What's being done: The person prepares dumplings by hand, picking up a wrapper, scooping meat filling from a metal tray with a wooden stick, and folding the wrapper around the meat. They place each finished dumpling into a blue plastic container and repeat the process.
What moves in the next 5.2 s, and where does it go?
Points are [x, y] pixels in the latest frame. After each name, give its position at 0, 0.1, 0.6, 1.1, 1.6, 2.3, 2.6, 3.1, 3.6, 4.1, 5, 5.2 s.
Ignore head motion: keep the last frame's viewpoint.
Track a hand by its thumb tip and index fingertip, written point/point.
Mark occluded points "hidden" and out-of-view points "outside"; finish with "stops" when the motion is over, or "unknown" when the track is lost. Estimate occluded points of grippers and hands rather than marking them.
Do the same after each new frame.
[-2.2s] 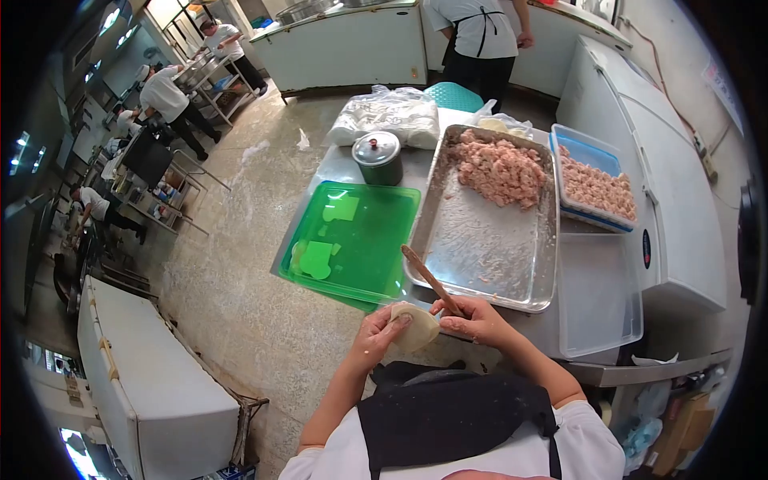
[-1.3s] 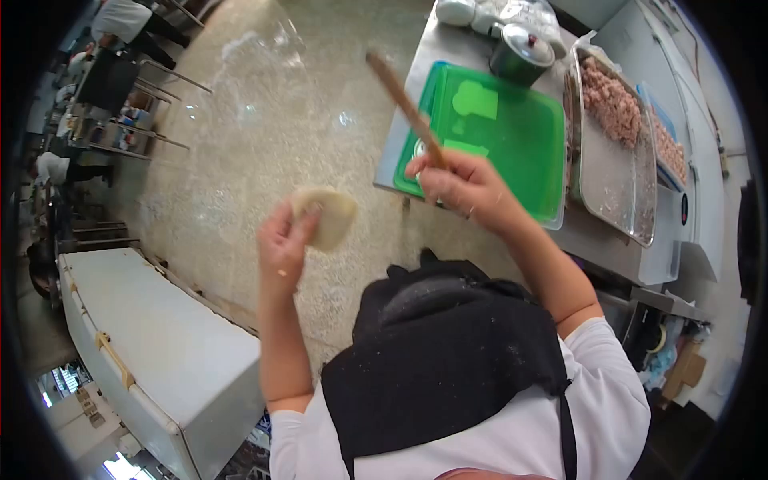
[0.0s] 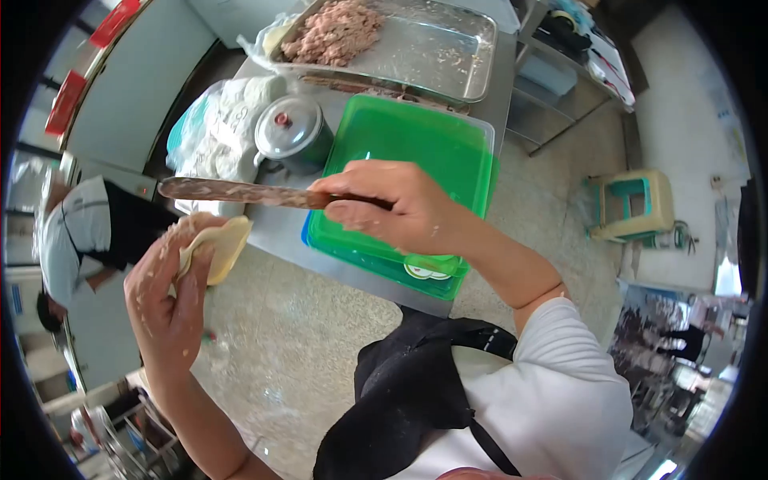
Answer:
wooden spreading stick: [270, 194] [240, 163] [298, 128] [253, 107] [186, 116] [212, 55] [226, 33] [260, 23] [257, 31] [302, 14] [304, 3] [302, 9]
small stack of round wrappers: [218, 248] [204, 219] [254, 134] [231, 110] [178, 85] [202, 44] [209, 33] [283, 19] [288, 23] hidden hidden hidden
wrapper filled into a dumpling: hidden hidden hidden hidden hidden hidden hidden hidden hidden [290, 19] outside outside
left hand: [206, 245]/[205, 218] [191, 212]/[190, 188] [223, 130]/[228, 120] [209, 88]/[232, 89] [163, 75]/[178, 77] [198, 32]/[204, 37] [207, 20]/[212, 25] [279, 12]/[285, 10] [286, 16]/[292, 15] [289, 16]/[297, 17] outside outside
right hand: [342, 219]/[324, 195] [312, 196]/[298, 173] [298, 223]/[305, 190] [238, 163]/[251, 146] [165, 156]/[177, 145] [186, 82]/[199, 77] [200, 58]/[214, 55] [235, 40]/[249, 39] [232, 47]/[245, 47] [285, 23]/[286, 28] [286, 13]/[300, 15] [279, 23]/[293, 24]

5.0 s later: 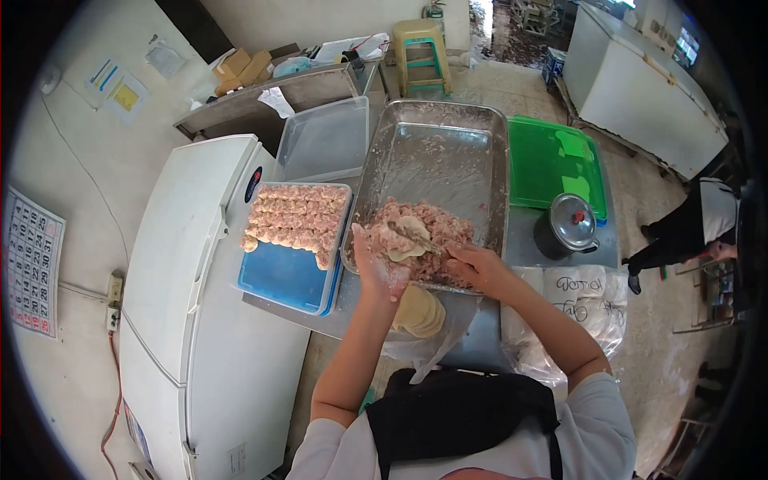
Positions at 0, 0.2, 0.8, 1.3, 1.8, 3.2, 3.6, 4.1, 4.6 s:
wooden spreading stick: [428, 246] [443, 245] [465, 246] [489, 245] [475, 223] [471, 229] [428, 290] [448, 248] [428, 250]
wrapper filled into a dumpling: [403, 239] [395, 242] [403, 258] [419, 273] [343, 320] [354, 333] [381, 292] [373, 239] [379, 232]
left hand: [356, 224]/[396, 209] [355, 230]/[392, 217] [406, 259]/[402, 233] [432, 284]/[429, 265] [369, 327]/[357, 313] [378, 334]/[368, 321] [397, 299]/[392, 277] [390, 258]/[391, 236] [393, 249]/[395, 228]
right hand: [457, 260]/[452, 247] [473, 264]/[470, 249] [491, 259]/[484, 243] [502, 260]/[489, 258] [493, 251]/[482, 249] [493, 256]/[481, 250] [462, 296]/[460, 284] [463, 256]/[465, 245] [440, 271]/[441, 255]

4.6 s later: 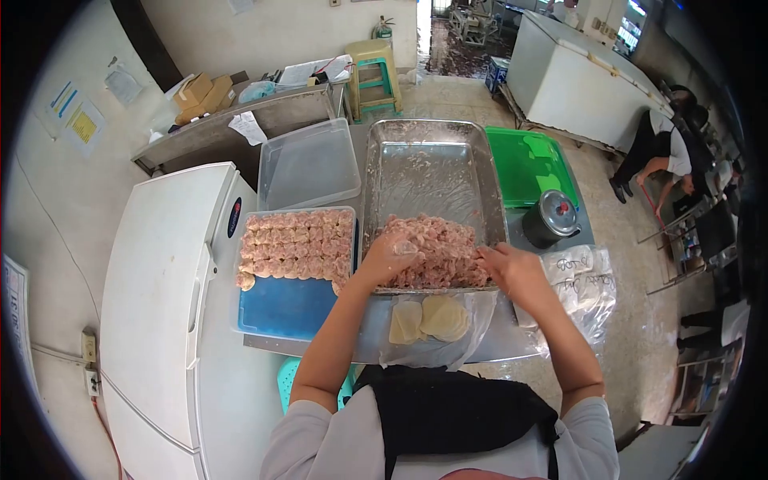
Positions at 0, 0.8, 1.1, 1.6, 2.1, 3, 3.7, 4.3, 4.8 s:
wooden spreading stick: [463, 254] [467, 274] [414, 290] [424, 286] [414, 297] [393, 307] [395, 318] [366, 317] [382, 318]
finished meat dumpling: [245, 281] [245, 281] [245, 281] [245, 281] [245, 281] [245, 283] [289, 294] [315, 286] [314, 286]
wrapper filled into a dumpling: [404, 247] [422, 268] [378, 277] [274, 298] [327, 289] stops
left hand: [418, 262]/[413, 241] [438, 282]/[428, 251] [394, 294]/[387, 267] [281, 311]/[269, 282] [331, 302]/[320, 279] [246, 292]/[235, 280] [286, 304]/[278, 286] [305, 298]/[302, 277] [295, 286]/[292, 264]
right hand: [479, 270]/[475, 257] [510, 282]/[504, 268] [453, 300]/[449, 282] [437, 316]/[437, 308] [428, 333]/[427, 323] [405, 335]/[408, 326] [400, 337]/[404, 329] [384, 346]/[387, 336] [393, 343]/[398, 333]

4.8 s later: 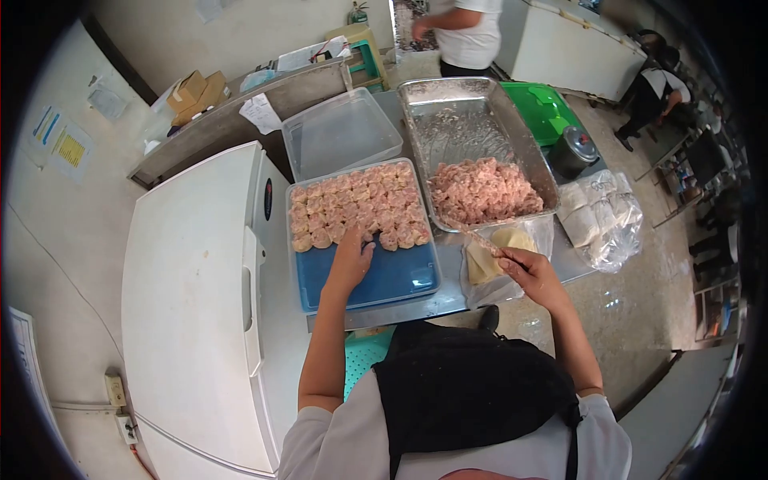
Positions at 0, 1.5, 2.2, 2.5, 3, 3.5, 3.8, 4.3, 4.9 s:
wooden spreading stick: [485, 242] [532, 206] [538, 195] [528, 209] [533, 201] [541, 193] [542, 201] [525, 180] [553, 173]
wrapper filled into a dumpling: hidden [510, 244] [505, 246] [500, 245] [498, 234] [507, 234] [501, 201] [495, 179] [499, 175]
left hand: [370, 244]/[363, 220] [498, 239]/[496, 234] [498, 246]/[495, 245] [501, 241]/[495, 240] [493, 228]/[492, 224] [515, 234]/[511, 226] [502, 198]/[496, 188] [463, 173]/[488, 160] [484, 163]/[486, 155]
right hand: [505, 262]/[501, 254] [545, 205]/[548, 205] [549, 195]/[550, 194] [542, 211]/[548, 213] [541, 206]/[531, 211] [553, 195]/[560, 198] [556, 203]/[556, 206] [549, 200]/[542, 188] [576, 186]/[567, 177]

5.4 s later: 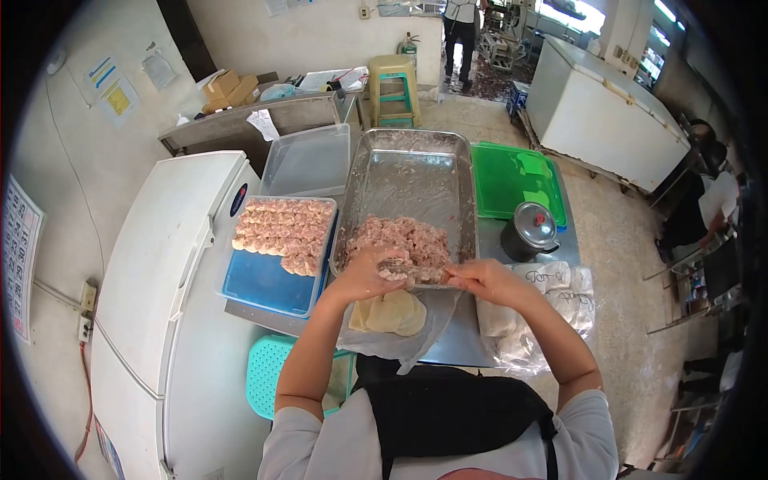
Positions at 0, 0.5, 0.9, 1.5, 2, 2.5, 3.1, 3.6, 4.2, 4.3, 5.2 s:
wooden spreading stick: [430, 275] [459, 258] [368, 261] [303, 251] [369, 268] [438, 261] [436, 274] [424, 272] [392, 246] [394, 243] [427, 260]
wrapper filled into a dumpling: [391, 269] [375, 255] [329, 255] [245, 248] [279, 260] stops
wrapper filled into a dumpling: hidden hidden hidden hidden hidden hidden [373, 298] [397, 302] [375, 226] [365, 231] [384, 250]
left hand: [404, 286]/[403, 257] [386, 265]/[376, 232] [339, 270]/[336, 245] [252, 268]/[251, 242] [282, 269]/[271, 246] [352, 303]/[353, 288] [362, 293]/[370, 292] [402, 309]/[403, 305] [347, 207]/[379, 208] [332, 206]/[371, 207] [396, 262]/[395, 229]
right hand: [457, 283]/[449, 269] [472, 269]/[469, 259] [392, 279]/[389, 267] [318, 276]/[322, 263] [377, 294]/[383, 289] [459, 266]/[467, 269] [454, 283]/[460, 285] [434, 288]/[445, 292] [408, 262]/[407, 256] [409, 270]/[414, 259] [456, 276]/[449, 270]

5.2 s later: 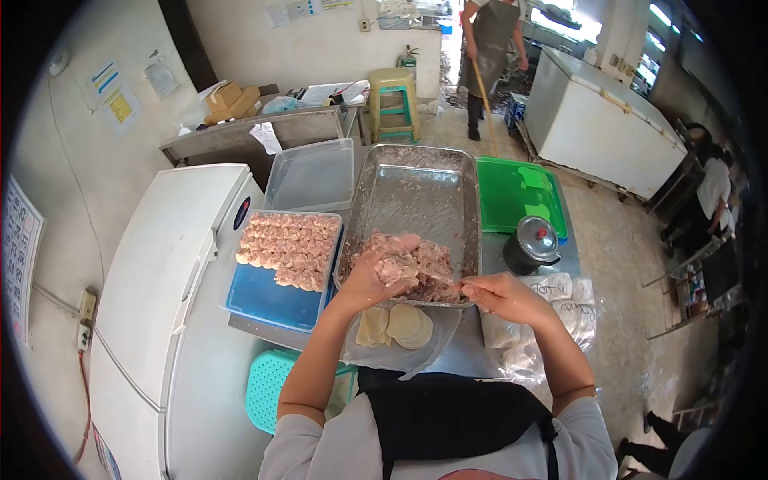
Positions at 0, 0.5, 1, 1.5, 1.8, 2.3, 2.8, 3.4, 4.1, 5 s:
wooden spreading stick: [437, 277] [428, 277] [418, 285] [373, 273] [370, 286] [384, 280] [422, 289] [415, 291] [408, 261] [407, 248]
wrapper filled into a dumpling: [395, 268] [387, 271] [381, 280] [303, 275] [253, 281] [271, 274] [273, 275] [273, 275] [273, 275] hidden
round wrapper with meat filling: hidden hidden hidden hidden hidden hidden hidden [402, 313] [378, 270] [368, 240]
left hand: [407, 279]/[406, 247] [402, 279]/[388, 260] [395, 294]/[395, 263] [313, 296]/[312, 270] [260, 289]/[253, 269] [276, 284]/[267, 259] [391, 328]/[396, 319] [400, 315]/[398, 310] [355, 256]/[368, 248] [347, 227]/[374, 221]
right hand: [465, 292]/[458, 286] [457, 288]/[453, 277] [450, 294]/[448, 288] [389, 291]/[389, 276] [384, 306]/[389, 298] [408, 304]/[419, 302] [441, 298]/[444, 298] [434, 291]/[442, 295] [425, 274]/[423, 278] [434, 280]/[433, 267]

